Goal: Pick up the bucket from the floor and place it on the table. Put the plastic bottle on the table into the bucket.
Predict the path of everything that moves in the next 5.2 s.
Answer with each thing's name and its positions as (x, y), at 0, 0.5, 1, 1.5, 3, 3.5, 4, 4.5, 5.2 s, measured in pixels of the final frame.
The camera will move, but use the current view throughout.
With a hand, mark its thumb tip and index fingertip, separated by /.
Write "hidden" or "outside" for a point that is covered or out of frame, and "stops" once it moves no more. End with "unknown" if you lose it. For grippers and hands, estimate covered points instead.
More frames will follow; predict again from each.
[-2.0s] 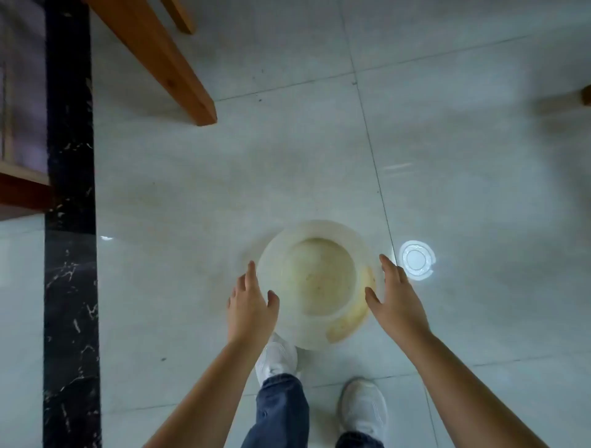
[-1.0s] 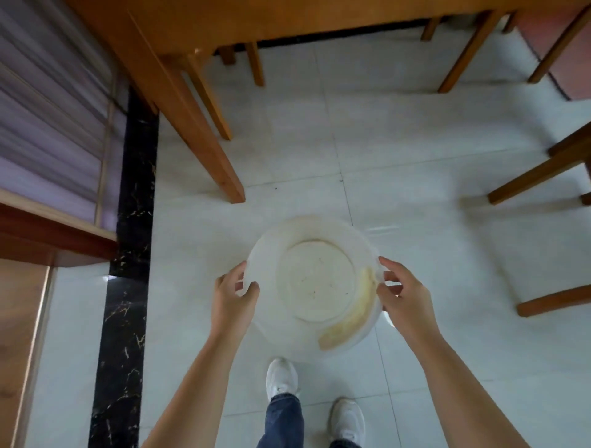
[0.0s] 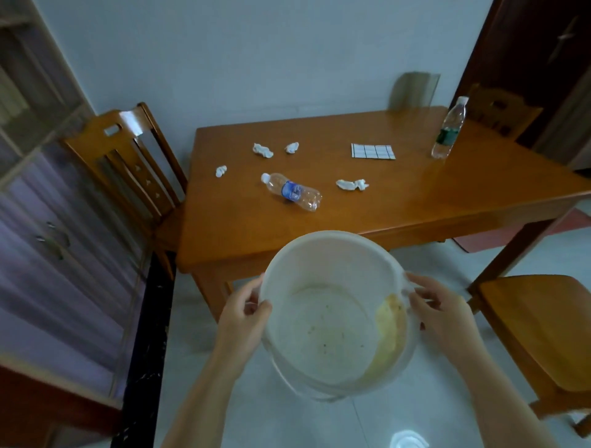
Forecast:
translucent plastic bucket: (336, 314) (341, 197) (312, 153) (253, 135) (260, 123) (288, 113) (313, 110) (372, 101) (424, 89)
blue-label plastic bottle: (293, 191) (293, 191) (293, 191) (293, 191) (292, 126) (301, 155) (323, 162) (429, 102) (429, 102)
left hand: (268, 301)/(271, 273) (275, 176)/(277, 156) (253, 137)/(252, 117) (211, 118)/(208, 100) (233, 108)/(228, 96) (272, 94)/(267, 85) (301, 91)/(298, 82) (357, 80)/(357, 71) (407, 69)/(404, 64)
right hand: (406, 291)/(401, 273) (396, 185)/(394, 167) (348, 139)/(343, 128) (297, 141)/(292, 136) (291, 129)/(284, 109) (301, 151)/(289, 140) (317, 149)/(314, 141) (397, 102)/(399, 96) (459, 99)/(471, 91)

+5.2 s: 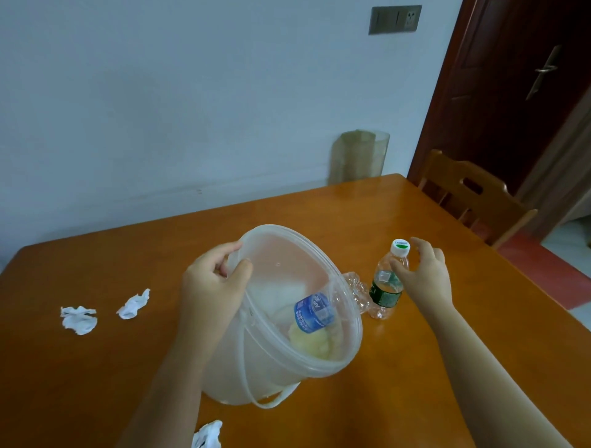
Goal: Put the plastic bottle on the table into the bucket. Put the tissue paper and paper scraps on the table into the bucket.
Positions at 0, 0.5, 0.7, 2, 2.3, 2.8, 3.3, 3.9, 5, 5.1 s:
translucent plastic bucket: (282, 312) (283, 302) (278, 310) (175, 362) (101, 413) outside outside outside (96, 358) (106, 347)
green-label plastic bottle: (388, 285) (386, 286) (373, 273) (224, 313) (191, 337) (161, 326) stops
long crumpled white tissue: (208, 436) (208, 436) (208, 436) (208, 436) (208, 436) (208, 436) (194, 435) (196, 419) (132, 351) (132, 351)
left hand: (242, 260)/(244, 237) (243, 259)/(244, 235) (233, 265)/(236, 243) (115, 335)/(108, 303) (28, 390)/(16, 357) outside outside outside (53, 326)/(49, 300) (66, 317)/(63, 292)
right hand: (392, 257)/(414, 237) (389, 255)/(399, 237) (391, 247)/(406, 230) (249, 293)/(259, 277) (208, 324)/(214, 304) (86, 409)/(94, 385) outside/(180, 414) (187, 447)/(191, 428) (166, 325)/(165, 305) (205, 310)/(206, 291)

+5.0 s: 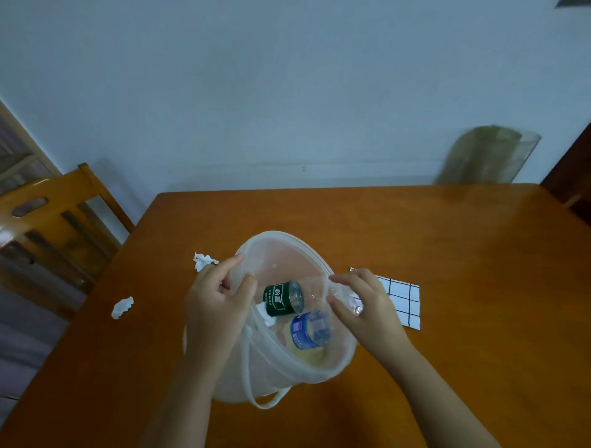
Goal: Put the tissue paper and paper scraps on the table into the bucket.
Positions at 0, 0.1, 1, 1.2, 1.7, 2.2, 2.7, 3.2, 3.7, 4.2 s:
translucent plastic bucket: (279, 314) (285, 306) (298, 284) (296, 291) (255, 334) (77, 404) outside outside (53, 291) (59, 301)
white grid-patterned napkin: (399, 300) (399, 300) (383, 303) (385, 313) (367, 322) (271, 273) (148, 340) (134, 341) stops
crumpled white tissue: (251, 264) (251, 264) (251, 264) (251, 264) (251, 264) (251, 264) (251, 264) (251, 264) (251, 264) (245, 286)
left hand: (248, 275)/(245, 251) (255, 269)/(253, 245) (266, 257)/(264, 233) (260, 263)/(260, 238) (212, 301)/(210, 275) (41, 359)/(36, 326) outside outside (21, 269)/(14, 245) (18, 280)/(6, 256)
right hand: (328, 298)/(327, 278) (355, 292)/(356, 273) (379, 316)/(383, 306) (384, 324)/(386, 319) (373, 343)/(370, 341) (239, 325)/(230, 325) (55, 367)/(53, 360) (154, 292)/(154, 276) (231, 270)/(239, 255) (233, 291)/(234, 282)

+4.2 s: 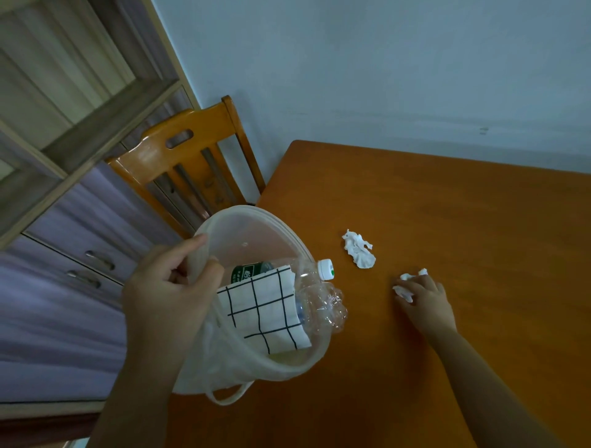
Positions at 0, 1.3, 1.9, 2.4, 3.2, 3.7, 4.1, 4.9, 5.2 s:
translucent plastic bucket: (256, 299) (122, 308) (175, 242) (196, 231) (132, 304) (82, 340) (56, 342) (95, 281) (104, 282)
crumpled white tissue: (406, 288) (162, 311) hidden hidden hidden hidden hidden hidden hidden
crumpled white tissue: (358, 249) (358, 249) (358, 249) (352, 249) (279, 249) (111, 299) hidden hidden hidden
small crumpled white tissue: (265, 275) (265, 275) (265, 275) (265, 275) (265, 275) (265, 275) (265, 275) (278, 276) (287, 289)
left hand: (214, 262)/(204, 227) (100, 264)/(95, 235) (155, 207)/(151, 180) (169, 199)/(161, 171) (95, 263)/(93, 232) (41, 301)/(35, 269) (17, 307)/(8, 278) (63, 253)/(60, 232) (76, 256)/(68, 232)
right hand: (397, 294)/(396, 280) (169, 297)/(164, 267) (338, 256)/(342, 239) (348, 257)/(353, 249) (280, 267)/(281, 259) (128, 312)/(124, 289) (165, 298)/(158, 284) (255, 280)/(261, 271) (263, 287)/(269, 286)

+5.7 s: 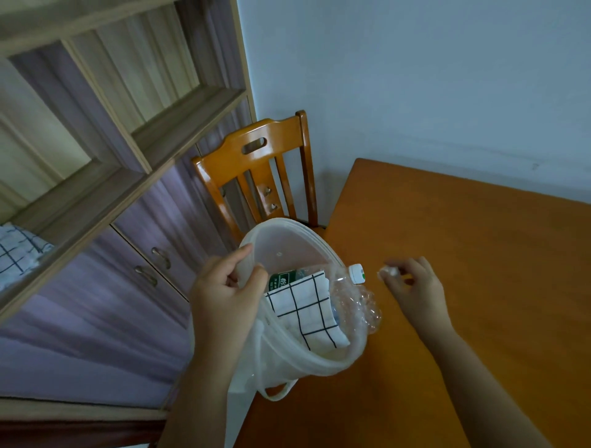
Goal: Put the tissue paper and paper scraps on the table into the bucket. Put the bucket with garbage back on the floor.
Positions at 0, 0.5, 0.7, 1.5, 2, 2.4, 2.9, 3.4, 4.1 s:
translucent plastic bucket: (288, 303) (322, 325) (328, 323) outside outside outside outside outside hidden
small crumpled white tissue: (389, 272) (360, 282) outside outside outside outside hidden hidden hidden
left hand: (258, 267)/(252, 239) (279, 278)/(277, 255) (276, 281)/(274, 259) (322, 384)/(333, 377) outside outside outside outside unknown
right hand: (381, 272)/(383, 266) (365, 291)/(365, 268) (401, 296)/(406, 275) outside/(553, 421) outside outside outside unknown

